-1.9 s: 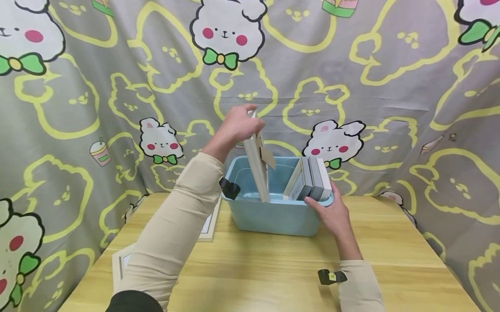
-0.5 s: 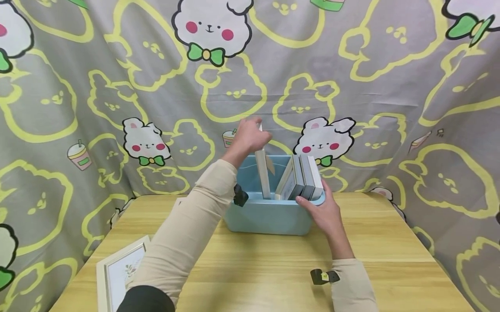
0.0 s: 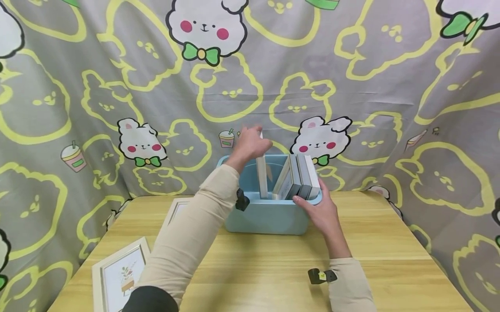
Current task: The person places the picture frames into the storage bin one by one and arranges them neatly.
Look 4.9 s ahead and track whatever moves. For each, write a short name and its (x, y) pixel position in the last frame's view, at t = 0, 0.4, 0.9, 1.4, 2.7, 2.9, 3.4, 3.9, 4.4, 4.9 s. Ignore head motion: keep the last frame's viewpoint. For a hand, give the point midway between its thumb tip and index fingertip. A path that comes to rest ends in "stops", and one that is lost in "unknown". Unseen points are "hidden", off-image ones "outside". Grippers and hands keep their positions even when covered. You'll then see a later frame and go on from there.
cream wooden picture frame: (262, 170) (264, 174) (270, 179) (271, 182) (276, 184) (278, 184) (282, 183) (283, 183) (281, 181) (278, 181)
left hand: (266, 135) (268, 140) (273, 148) (275, 154) (280, 158) (283, 158) (288, 161) (290, 162) (280, 158) (271, 163)

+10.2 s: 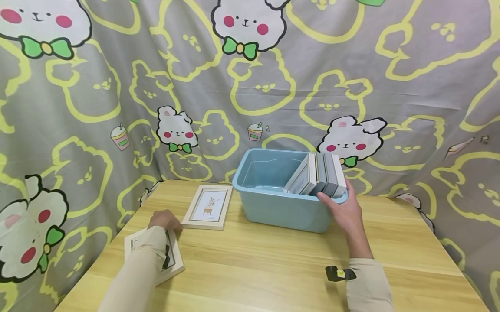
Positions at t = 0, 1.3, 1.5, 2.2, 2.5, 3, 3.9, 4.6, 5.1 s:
cream wooden picture frame with plant print: (155, 254) (150, 238) (150, 238) (150, 232) (150, 230) (149, 228) (144, 232) stops
left hand: (172, 231) (168, 208) (169, 206) (168, 200) (170, 197) (167, 195) (166, 207) (161, 210) (146, 205)

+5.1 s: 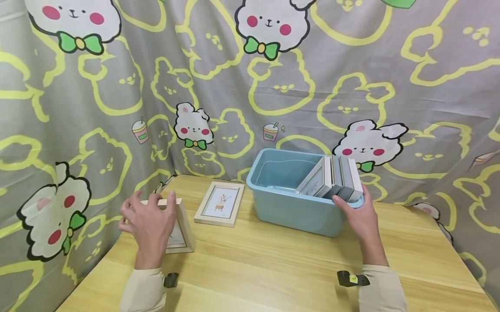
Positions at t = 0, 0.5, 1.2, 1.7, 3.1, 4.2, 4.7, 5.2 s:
cream wooden picture frame with plant print: (163, 226) (165, 226) (162, 235) (157, 236) (173, 228) (181, 216) (186, 194) (200, 178)
left hand: (164, 198) (166, 195) (158, 197) (154, 202) (173, 201) (184, 187) (193, 161) (209, 144)

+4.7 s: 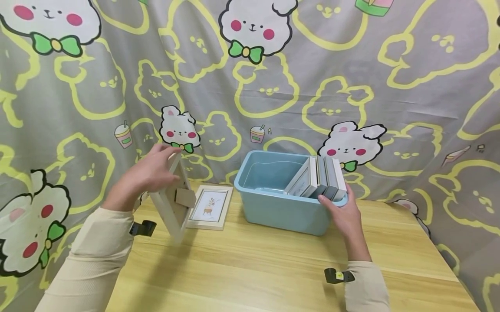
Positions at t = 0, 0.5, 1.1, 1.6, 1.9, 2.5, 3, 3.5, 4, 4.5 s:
cream wooden picture frame with plant print: (172, 198) (186, 181) (200, 175) (215, 163) (224, 158) (240, 151) (250, 150) (259, 150) (262, 155) (265, 161)
left hand: (179, 164) (195, 146) (204, 138) (219, 126) (225, 120) (238, 115) (247, 114) (256, 114) (266, 121) (274, 133)

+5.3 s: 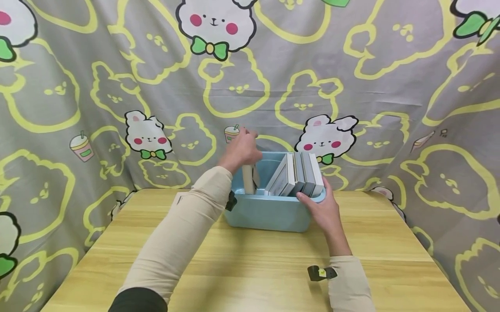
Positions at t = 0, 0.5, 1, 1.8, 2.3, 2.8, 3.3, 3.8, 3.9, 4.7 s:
cream wooden picture frame with plant print: (249, 171) (255, 175) (260, 179) (264, 181) (269, 182) (275, 182) stops
left hand: (257, 143) (264, 151) (269, 159) (272, 161) (274, 165) (281, 162) (284, 161) stops

